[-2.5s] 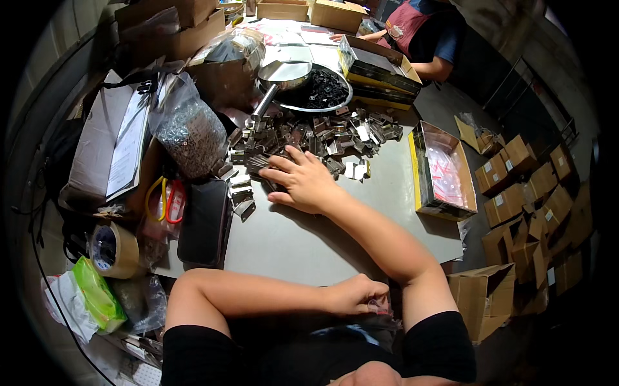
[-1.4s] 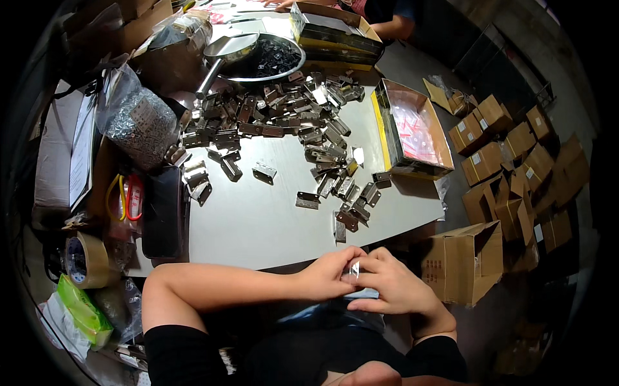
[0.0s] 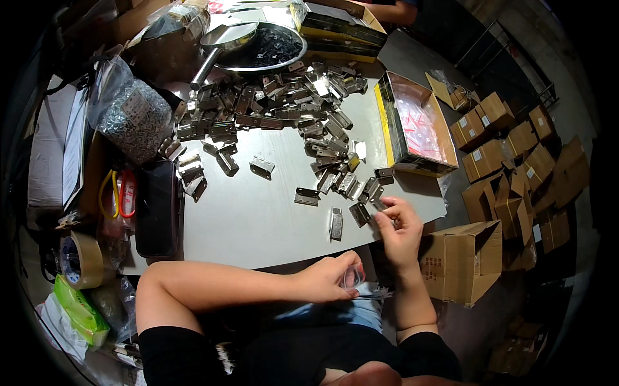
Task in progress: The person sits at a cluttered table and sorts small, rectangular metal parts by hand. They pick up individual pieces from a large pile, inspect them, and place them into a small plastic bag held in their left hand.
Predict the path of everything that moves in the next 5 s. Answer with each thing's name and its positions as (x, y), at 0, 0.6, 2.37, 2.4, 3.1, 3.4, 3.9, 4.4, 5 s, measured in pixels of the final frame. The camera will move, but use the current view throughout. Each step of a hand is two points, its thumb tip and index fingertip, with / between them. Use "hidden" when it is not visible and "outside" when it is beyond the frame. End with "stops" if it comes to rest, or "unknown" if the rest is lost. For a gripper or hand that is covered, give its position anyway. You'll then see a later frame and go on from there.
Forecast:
small clear zip bag: hidden (350, 269) (353, 282) (354, 282) (352, 280) (353, 279) (352, 270) stops
small metal bracket: (379, 206) (362, 259) hidden hidden hidden hidden hidden hidden hidden
small metal bracket: (360, 214) (358, 262) hidden hidden hidden hidden hidden hidden hidden
small metal bracket: hidden hidden (378, 204) (378, 201) (388, 213) (374, 192) (356, 262) hidden hidden
small metal bracket: hidden hidden (367, 198) (367, 198) (367, 198) (368, 199) (358, 265) hidden hidden
small metal bracket: hidden hidden hidden hidden hidden hidden (352, 190) (352, 190) (368, 208)
right hand: (378, 217)/(383, 216) (373, 266)/(372, 260) (377, 209)/(379, 194) (379, 210)/(380, 196) (400, 209)/(399, 205) (386, 190)/(383, 183) (367, 259)/(361, 253) (355, 267)/(354, 258) (374, 207)/(375, 206)

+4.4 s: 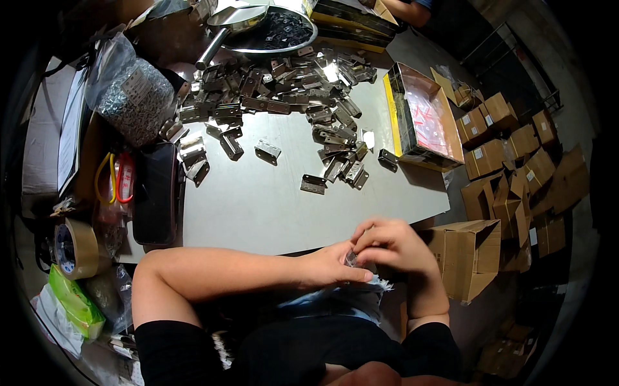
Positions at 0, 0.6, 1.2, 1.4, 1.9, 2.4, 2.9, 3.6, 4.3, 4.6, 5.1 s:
small clear zip bag: (356, 261) (355, 263) (356, 263) (357, 262) (354, 264) (357, 264) (358, 242) (361, 218) (378, 229) (479, 242) hidden
small metal bracket: (313, 184) (313, 184) (316, 187) (335, 209) (359, 267) hidden hidden hidden hidden hidden hidden
small metal bracket: (361, 179) (375, 199) (313, 182) (334, 206) (358, 264) hidden hidden hidden hidden hidden hidden
left hand: (372, 276)/(374, 258) (371, 280)/(369, 263) (371, 283)/(368, 266) (371, 281)/(370, 262) (368, 284)/(371, 260) (373, 285)/(370, 248) (376, 263)/(378, 216) (356, 214)/(354, 209) (346, 208)/(343, 209) (354, 218)/(350, 215) (359, 223)/(353, 217)
right hand: (360, 259)/(360, 250) (381, 199)/(382, 197) (319, 185)/(324, 177) (341, 205)/(344, 200) (371, 269)/(369, 260) (365, 271)/(366, 261) (369, 256)/(372, 248) (368, 218)/(374, 210) (401, 235)/(407, 236) (486, 233)/(489, 239) (410, 112)/(408, 109)

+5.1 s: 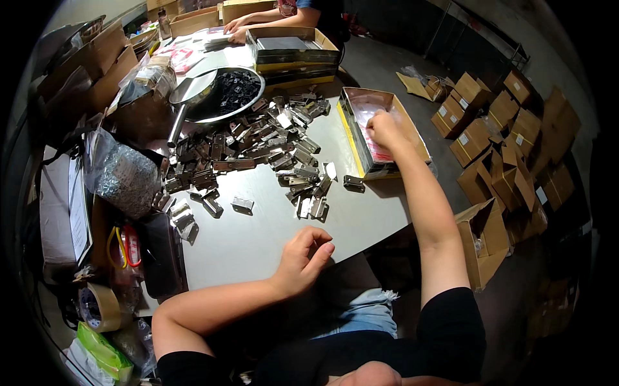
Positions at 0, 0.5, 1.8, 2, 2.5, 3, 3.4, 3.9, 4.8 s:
small clear zip bag: (369, 125) (339, 241) (335, 267) (331, 270) (338, 281) (341, 283) stops
small metal bracket: (354, 183) (354, 183) (354, 183) (354, 183) (350, 183) (340, 203) (359, 211) (346, 260) hidden
left hand: (332, 247)/(327, 243) (327, 249)/(327, 217) (333, 271)/(339, 248) (336, 272)/(338, 240) (352, 286)/(353, 262) (351, 289)/(356, 267) (352, 295)/(358, 272) (347, 271)/(350, 274) (356, 296)/(350, 280)
right hand: (368, 128)/(366, 125) (371, 259)/(369, 256) (347, 290)/(341, 270) (341, 292)/(331, 279) (346, 198)/(350, 190) (342, 206)/(342, 194) (369, 209)/(365, 206) (358, 261)/(358, 257) (347, 241)/(345, 235)

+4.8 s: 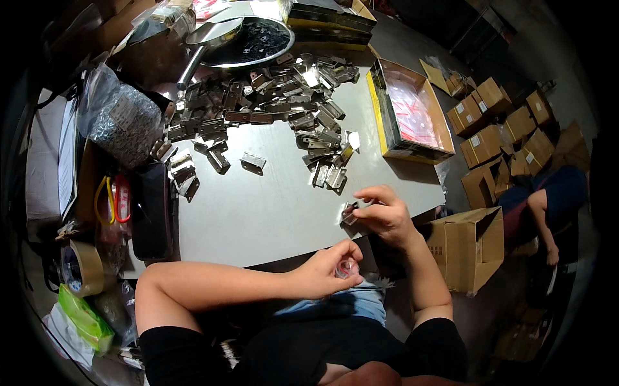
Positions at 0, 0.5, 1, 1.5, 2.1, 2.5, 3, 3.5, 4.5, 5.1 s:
small metal bracket: (348, 213) (332, 214) (358, 222) (338, 212) hidden hidden hidden hidden hidden hidden
small metal bracket: hidden hidden hidden hidden (333, 178) (346, 194) (336, 181) (345, 263) hidden hidden
small metal bracket: hidden hidden hidden hidden hidden hidden hidden (341, 153) (341, 153) (366, 154)
left hand: (361, 281)/(356, 262) (350, 284)/(355, 266) (351, 281)/(358, 264) (355, 278)/(360, 263) (358, 292)/(365, 271) (359, 288)/(362, 265) (352, 285)/(360, 263) (359, 285)/(365, 266) (366, 279)/(366, 255) (367, 281)/(365, 257)
right hand: (359, 220)/(359, 212) (341, 218)/(337, 199) (359, 219)/(364, 213) (345, 208)/(346, 201) (349, 241)/(346, 237) (348, 196)/(345, 183) (345, 184)/(337, 175) (358, 267)/(350, 257) (350, 229)/(344, 218) (378, 150)/(371, 146)

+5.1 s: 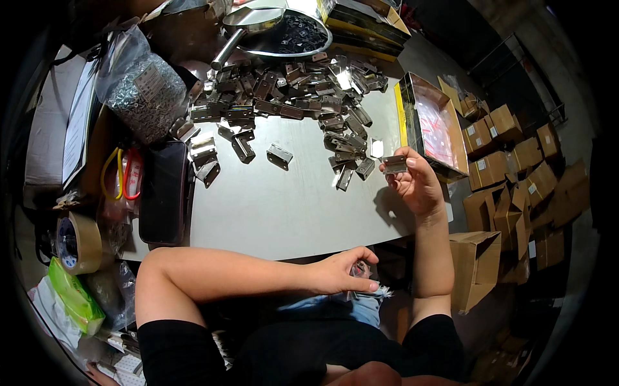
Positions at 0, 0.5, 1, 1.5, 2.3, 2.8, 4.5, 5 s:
small clear zip bag: (361, 271) (362, 272) (360, 262) (362, 268) (361, 269) (360, 260) (349, 263) (358, 268)
small metal bracket: (394, 164) (364, 171) (368, 254) hidden hidden hidden hidden hidden
small metal bracket: (365, 168) (362, 175) (367, 255) hidden hidden hidden hidden hidden
small metal bracket: (376, 149) (376, 149) (376, 149) (376, 149) (348, 175) (369, 250) hidden hidden
left hand: (375, 287)/(374, 264) (376, 287)/(375, 264) (378, 276)/(378, 254) (377, 286)/(377, 258) (375, 287)/(375, 261) (376, 279)/(375, 254) (361, 280)/(363, 252) (364, 289)/(368, 256)
right hand: (404, 162)/(397, 157) (364, 180)/(371, 172) (379, 256)/(371, 248) (387, 146)/(376, 135) (354, 185)/(352, 172) (379, 251)/(374, 246) (378, 261)/(380, 252) (373, 276)/(373, 264)

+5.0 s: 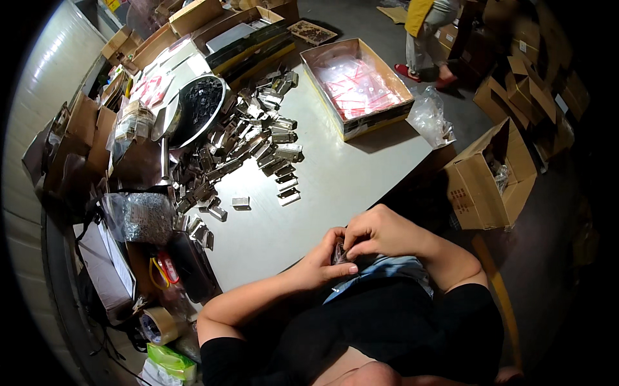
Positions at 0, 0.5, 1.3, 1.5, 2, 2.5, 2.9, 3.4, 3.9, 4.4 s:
small clear zip bag: (339, 254) (347, 246) (341, 208) (333, 215) (480, 164) hidden hidden hidden hidden hidden
small clear zip bag: hidden hidden hidden hidden hidden hidden hidden (363, 77) (364, 166) (334, 234)
left hand: (357, 267)/(353, 236) (352, 251)/(357, 214) (328, 206)/(329, 205) (324, 209)/(326, 211) (319, 213)/(307, 194) (302, 199)/(282, 171) (309, 202)/(287, 175) (312, 195)/(277, 168) (239, 227)/(202, 227) (351, 241)/(326, 218)
right hand: (353, 256)/(347, 246) (357, 256)/(352, 246) (342, 207)/(342, 196) (343, 212)/(346, 205) (481, 169)/(485, 173) (422, 133)/(426, 129) (364, 97)/(360, 86) (367, 78)/(367, 74) (360, 158)/(355, 155) (340, 229)/(330, 227)

